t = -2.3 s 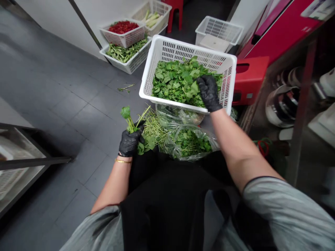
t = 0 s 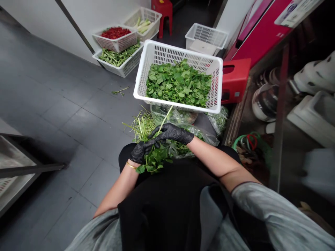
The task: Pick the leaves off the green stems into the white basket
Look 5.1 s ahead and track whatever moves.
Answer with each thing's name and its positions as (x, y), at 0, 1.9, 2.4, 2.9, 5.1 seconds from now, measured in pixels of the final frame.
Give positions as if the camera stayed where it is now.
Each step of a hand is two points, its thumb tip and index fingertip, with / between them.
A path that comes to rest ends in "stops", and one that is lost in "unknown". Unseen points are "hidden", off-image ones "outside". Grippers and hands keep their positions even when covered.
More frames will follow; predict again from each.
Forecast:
bunch of leafy green stems: (154, 153) (151, 151) (141, 138) (146, 136) (152, 156)
left hand: (154, 139)/(152, 144) (153, 136)/(150, 140) (147, 130)/(147, 125) (144, 129)/(146, 127) (157, 142)/(155, 143)
right hand: (155, 142)/(152, 137) (157, 145)/(162, 146) unknown

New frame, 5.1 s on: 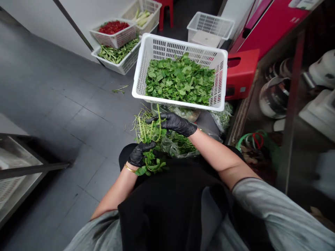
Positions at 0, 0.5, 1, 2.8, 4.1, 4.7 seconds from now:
bunch of leafy green stems: (151, 159) (148, 150) (149, 148) (144, 145) (154, 150) (155, 153)
left hand: (156, 144)/(154, 146) (150, 136)/(152, 140) (151, 140)/(146, 147) (147, 138)/(145, 132) (154, 138)/(153, 140) (161, 144)/(155, 142)

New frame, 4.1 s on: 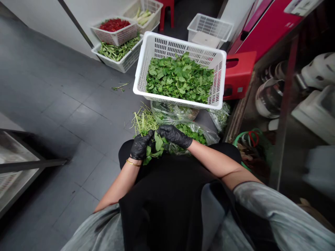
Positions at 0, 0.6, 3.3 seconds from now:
bunch of leafy green stems: (154, 144) (155, 147) (96, 147)
left hand: (155, 132)/(153, 135) (161, 138)/(156, 137) (93, 132)/(98, 138)
right hand: (155, 133)/(159, 136) (155, 132)/(159, 136) (187, 84)/(182, 96)

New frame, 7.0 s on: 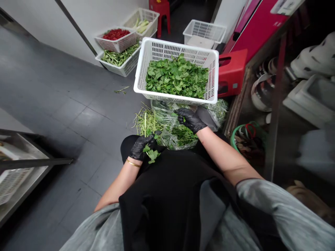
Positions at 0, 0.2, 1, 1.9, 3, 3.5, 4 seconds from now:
bunch of leafy green stems: (150, 146) (154, 139) (150, 138) (146, 133) (153, 132) (152, 134) (144, 133)
left hand: (155, 136)/(158, 134) (154, 130)/(158, 127) (149, 127)/(151, 128) (146, 123)/(149, 124) (145, 122)/(146, 126) (150, 123)/(149, 124) (142, 122)/(142, 126)
right hand: (175, 112)/(176, 115) (155, 137)/(155, 135) (169, 113)/(167, 115) (167, 104)/(167, 106) unknown

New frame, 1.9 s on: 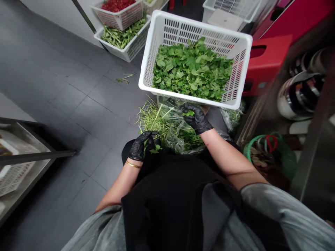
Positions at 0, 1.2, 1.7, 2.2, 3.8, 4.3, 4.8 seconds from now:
bunch of leafy green stems: (151, 146) (159, 144) (159, 149) (150, 147) (156, 150) (156, 147) (153, 151)
left hand: (152, 132)/(156, 134) (151, 133)/(152, 136) (157, 136)/(156, 135) (148, 133)/(148, 139) unknown

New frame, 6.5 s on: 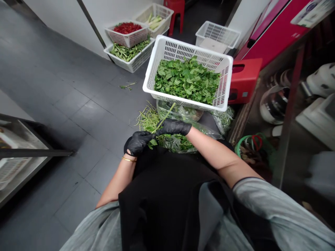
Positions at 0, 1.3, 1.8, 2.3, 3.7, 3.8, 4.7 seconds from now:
bunch of leafy green stems: (154, 137) (168, 132) hidden hidden hidden hidden hidden
clear plastic bag of greens: (182, 139) (182, 139) (182, 139) (195, 111) (191, 122) (193, 124) (194, 143)
bunch of leafy green stems: hidden hidden hidden hidden (191, 138) (197, 131) (177, 127)
left hand: (156, 136)/(153, 137) (151, 126)/(151, 127) unknown

